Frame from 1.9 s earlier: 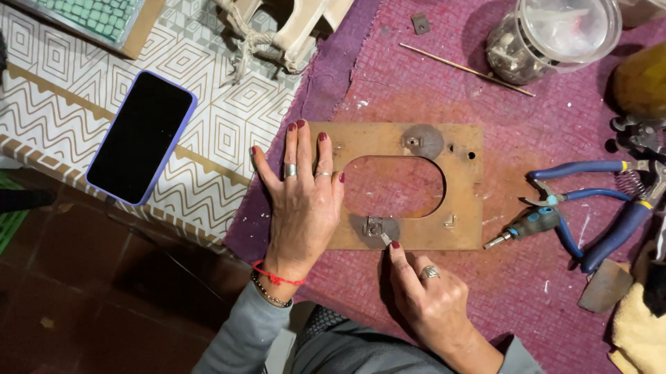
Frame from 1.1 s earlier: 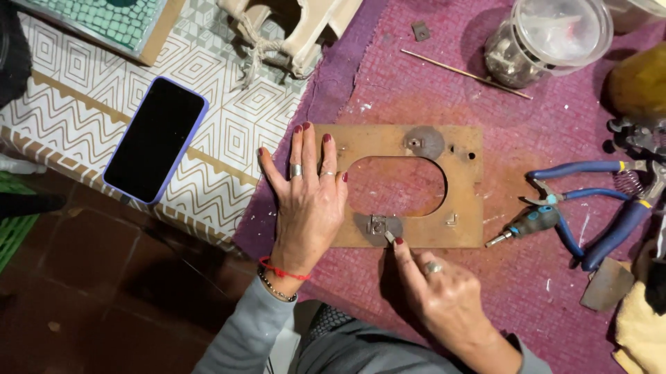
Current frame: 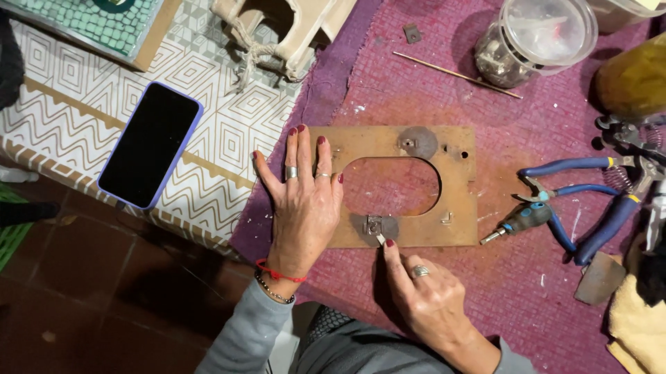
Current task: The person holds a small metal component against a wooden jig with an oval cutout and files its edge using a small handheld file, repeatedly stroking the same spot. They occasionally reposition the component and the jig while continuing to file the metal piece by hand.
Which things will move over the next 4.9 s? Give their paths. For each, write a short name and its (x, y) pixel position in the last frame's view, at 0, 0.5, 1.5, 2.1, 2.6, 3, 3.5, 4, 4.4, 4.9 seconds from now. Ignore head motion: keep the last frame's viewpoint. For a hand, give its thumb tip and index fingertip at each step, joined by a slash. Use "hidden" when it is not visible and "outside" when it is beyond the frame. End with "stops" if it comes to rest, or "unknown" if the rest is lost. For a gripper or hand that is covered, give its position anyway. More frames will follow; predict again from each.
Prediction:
small flat metal file: (384, 244) (381, 244) (389, 250) (387, 250) (376, 251) (378, 252) (380, 261) (375, 251) (372, 250) (389, 262)
right hand: (395, 262)/(390, 239) (396, 275)/(388, 241) (403, 272)/(405, 245) (406, 281)/(397, 255) (388, 286)/(385, 256) (385, 288)/(386, 250) (403, 300)/(388, 266) (393, 291)/(380, 253) (385, 285)/(375, 254) (412, 300)/(410, 263)

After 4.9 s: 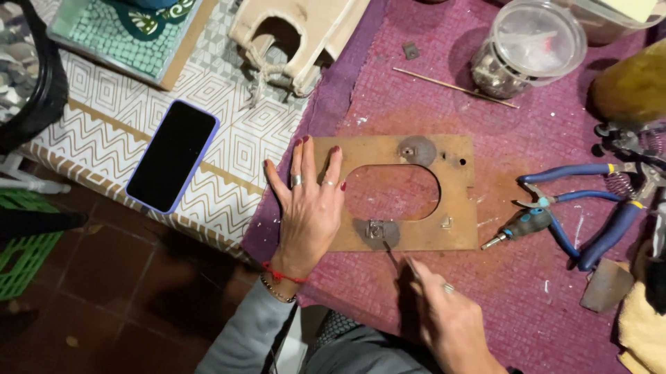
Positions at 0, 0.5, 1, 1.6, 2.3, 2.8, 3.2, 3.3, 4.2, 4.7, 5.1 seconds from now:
brown rectangular jig with oval cutout: (384, 193) (394, 193) (376, 182) (373, 202) (376, 206) stops
small flat metal file: (394, 262) (475, 269) (473, 241) (448, 236) (431, 250) stops
left hand: (344, 190)/(337, 151) (352, 253)/(354, 207) (359, 245)/(349, 215) (423, 264)/(392, 246) (425, 325)/(419, 293) (421, 320)/(421, 296) stops
right hand: (417, 299)/(415, 262) (482, 272)/(458, 278) (478, 238)/(470, 246) (458, 255)/(442, 235) (439, 271)/(438, 250) (435, 271)/(432, 248) (435, 284)/(434, 248) (437, 286)/(436, 249) (435, 269)/(435, 247) stops

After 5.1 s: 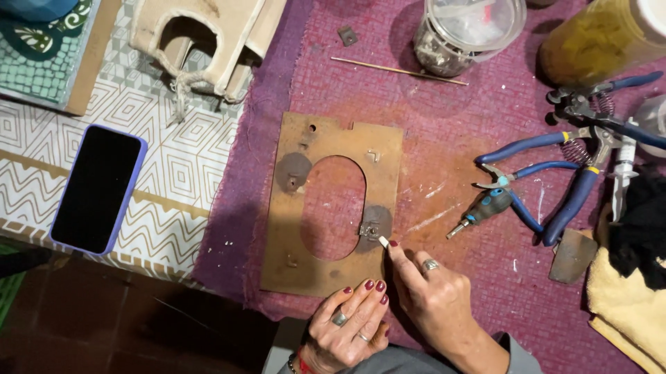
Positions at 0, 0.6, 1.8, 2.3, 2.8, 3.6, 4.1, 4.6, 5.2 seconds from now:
right hand: (400, 269)/(394, 242) (397, 265)/(398, 256) (396, 273)/(392, 240) (401, 279)/(395, 240) (397, 274)/(393, 240) (394, 273)/(385, 245) (387, 270)/(383, 243) (404, 270)/(399, 249) (394, 267)/(389, 239)

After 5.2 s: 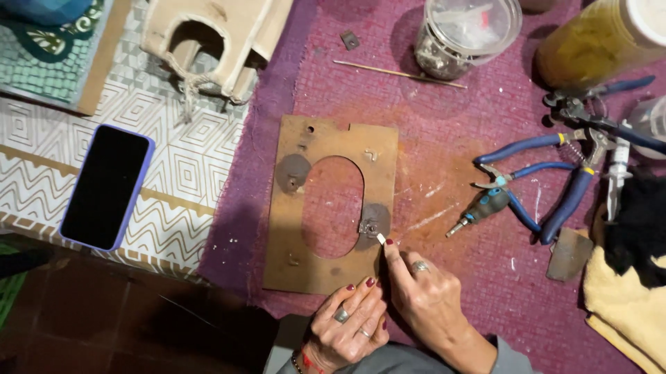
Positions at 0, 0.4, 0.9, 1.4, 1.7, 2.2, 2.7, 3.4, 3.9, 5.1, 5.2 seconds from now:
right hand: (395, 267)/(391, 240) (392, 271)/(391, 245) (396, 253)/(393, 237) (394, 263)/(389, 238) (397, 255)/(393, 238) (396, 262)/(402, 259) (411, 248)/(416, 245) (407, 248)/(407, 241) (391, 265)/(398, 256) (411, 248)/(403, 239) (408, 246)/(403, 236)

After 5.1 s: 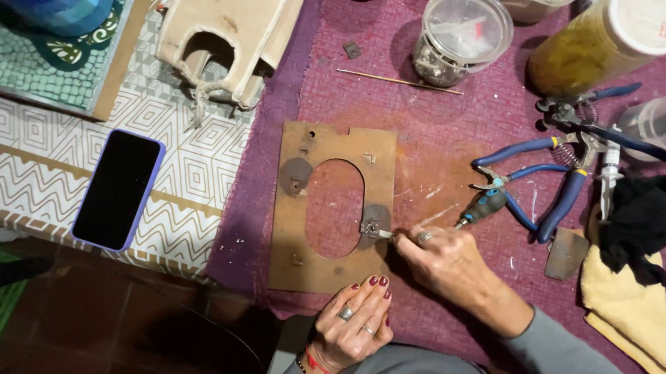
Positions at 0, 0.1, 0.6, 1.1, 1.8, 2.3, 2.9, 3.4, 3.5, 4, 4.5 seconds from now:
right hand: (409, 245)/(402, 237) (407, 244)/(401, 233) (392, 252)/(405, 251) (392, 245)/(397, 249) (404, 252)/(397, 239) (394, 256)/(405, 258) (402, 252)/(406, 245) (398, 248)/(401, 241) (403, 243)/(401, 236) (404, 246)/(406, 238) (390, 246)/(398, 246)

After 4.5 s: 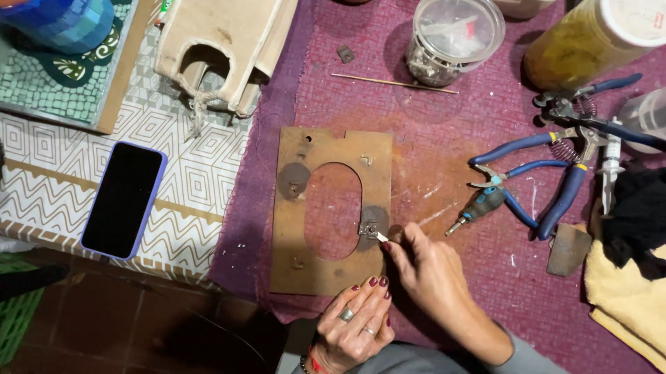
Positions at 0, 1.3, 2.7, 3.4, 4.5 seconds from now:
left hand: (387, 311)/(388, 295) (384, 310)/(388, 294) (384, 311)/(388, 294) (383, 310)/(383, 295) (384, 293)/(380, 270)
right hand: (392, 247)/(400, 247) (400, 241)/(410, 239) (407, 256)/(412, 242) (395, 265)/(406, 261) (392, 261)/(408, 268)

